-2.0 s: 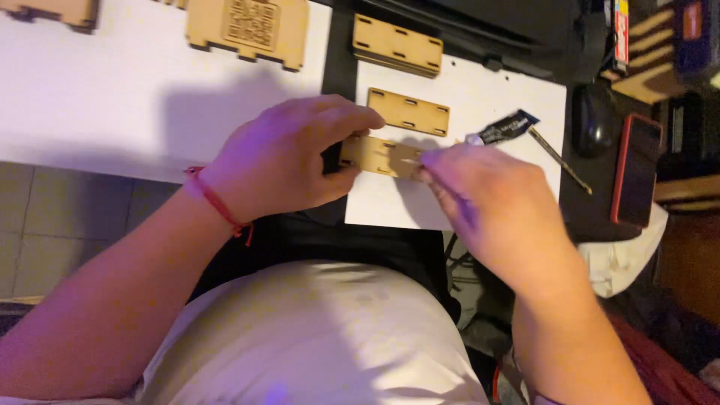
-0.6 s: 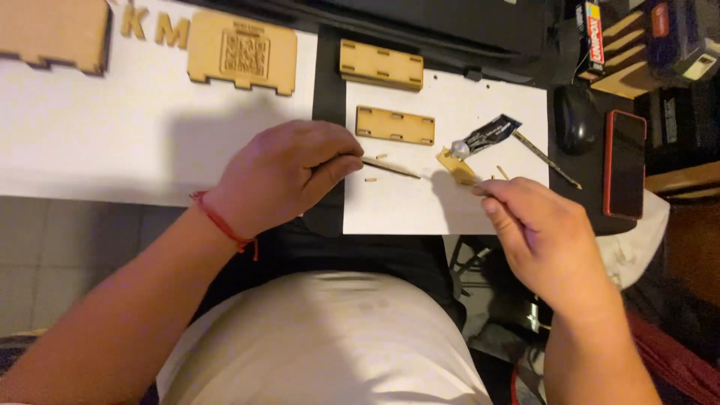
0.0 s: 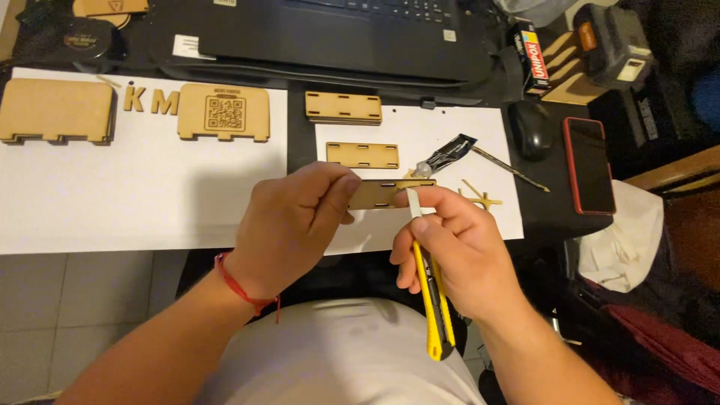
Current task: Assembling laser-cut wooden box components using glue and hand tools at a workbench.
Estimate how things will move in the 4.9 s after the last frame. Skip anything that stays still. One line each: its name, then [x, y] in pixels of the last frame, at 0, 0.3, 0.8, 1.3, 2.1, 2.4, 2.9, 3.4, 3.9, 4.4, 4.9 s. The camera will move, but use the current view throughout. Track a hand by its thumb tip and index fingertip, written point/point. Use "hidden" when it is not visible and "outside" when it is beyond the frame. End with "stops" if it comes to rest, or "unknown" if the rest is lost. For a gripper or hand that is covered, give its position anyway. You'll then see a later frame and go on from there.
slotted rectangular wooden plate: [382, 194] [391, 199] [394, 200] [402, 209] [401, 223] [387, 221] [380, 229] [375, 228] [376, 232] [377, 227] [410, 237]
yellow utility knife: [431, 283] [443, 289] [448, 291] [424, 282] [411, 282] [448, 253] [530, 188] [525, 189] [533, 192] [582, 192] [484, 270]
left hand: [347, 181]/[356, 187] [364, 194]/[367, 199] [377, 221]/[375, 208] [366, 255]/[381, 237] [360, 263]/[376, 250] [353, 255]/[367, 249] [364, 261]/[364, 251] [364, 255]/[361, 248] [361, 263]/[369, 254] [355, 265]/[365, 247] [373, 262]/[373, 257]
right hand: [414, 221]/[396, 209] [420, 223]/[399, 209] [422, 224]/[399, 208] [415, 236]/[407, 254] [410, 252]/[400, 273] [440, 248]/[422, 245] [429, 240]/[403, 226] [424, 232]/[400, 224] [425, 235]/[401, 228] [473, 236]/[447, 225] [451, 226]/[463, 243]

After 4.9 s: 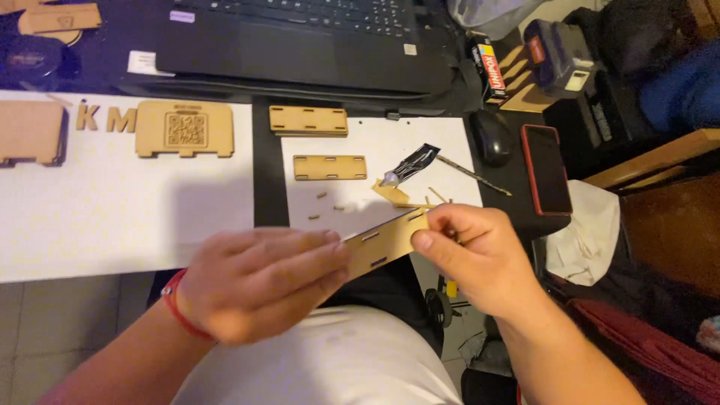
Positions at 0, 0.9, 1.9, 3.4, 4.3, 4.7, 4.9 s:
slotted rectangular wooden plate: [377, 247] [378, 277] [382, 288] [376, 280] [390, 286] [396, 312] [402, 298]
yellow utility knife: [450, 276] [461, 280] [441, 322] [449, 312] [428, 328] [430, 344] [427, 331]
left hand: [340, 275]/[340, 271] [344, 244]/[333, 283] [358, 249]/[344, 290] [346, 248]/[322, 283] [370, 309]/[388, 264] [393, 351]/[396, 291] [398, 340]/[393, 278]
right hand: [417, 235]/[430, 250] [445, 353]/[435, 288] [419, 377]/[434, 336] [422, 346]/[432, 300] [418, 299]/[409, 306] [420, 297]/[414, 319] [425, 281]/[397, 282]

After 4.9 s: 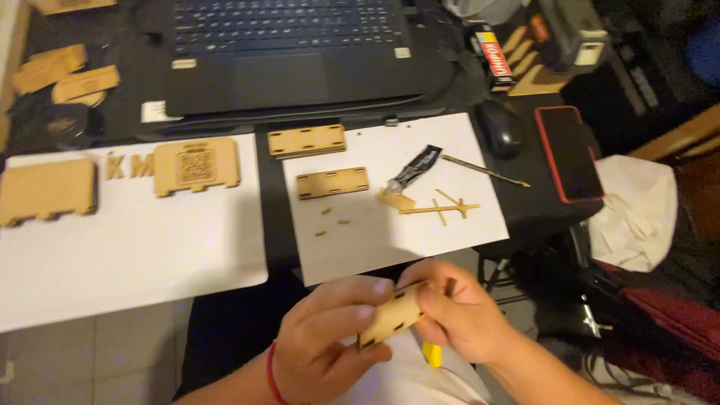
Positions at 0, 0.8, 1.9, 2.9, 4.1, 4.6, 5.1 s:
slotted rectangular wooden plate: [398, 313] [389, 244] [414, 285] [409, 276] [407, 270] [408, 262] [414, 265]
yellow utility knife: [432, 343] [488, 288] [450, 228] hidden [471, 230] hidden hidden
left hand: [388, 358]/[379, 296] [375, 228]/[387, 259] [407, 262]/[398, 306] [400, 253]/[390, 296] [404, 252]/[376, 293] [399, 236]/[395, 278] [413, 249]/[383, 286]
right hand: [425, 292]/[400, 294] [500, 273]/[461, 273] [456, 229]/[450, 226] [449, 324]/[438, 311] [487, 248]/[468, 235] [444, 259]/[432, 242] [466, 326]/[461, 307]

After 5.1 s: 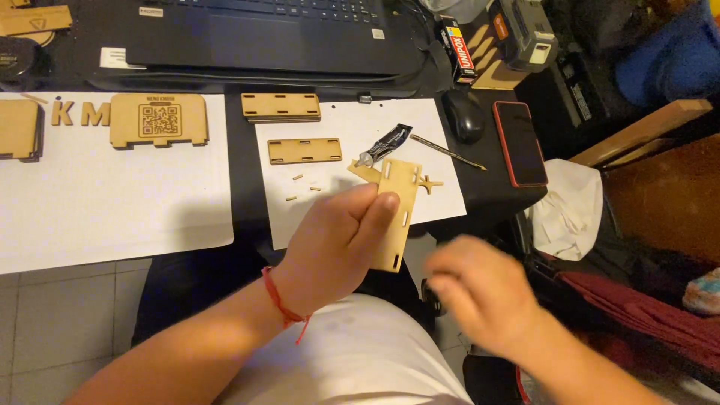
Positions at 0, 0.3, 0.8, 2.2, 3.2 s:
slotted rectangular wooden plate: [391, 216] [396, 260] [399, 280] [274, 197] [281, 103]
yellow utility knife: hidden hidden [467, 274] [417, 241] [404, 114]
left hand: [391, 200]/[361, 236] [416, 275]/[397, 268] [400, 303]/[392, 288] [253, 202]/[283, 214] [279, 118]/[271, 100]
right hand: [435, 277]/[430, 262] [416, 261]/[410, 269] [438, 261]/[438, 278] [435, 256]/[407, 230] [412, 140]/[395, 111]

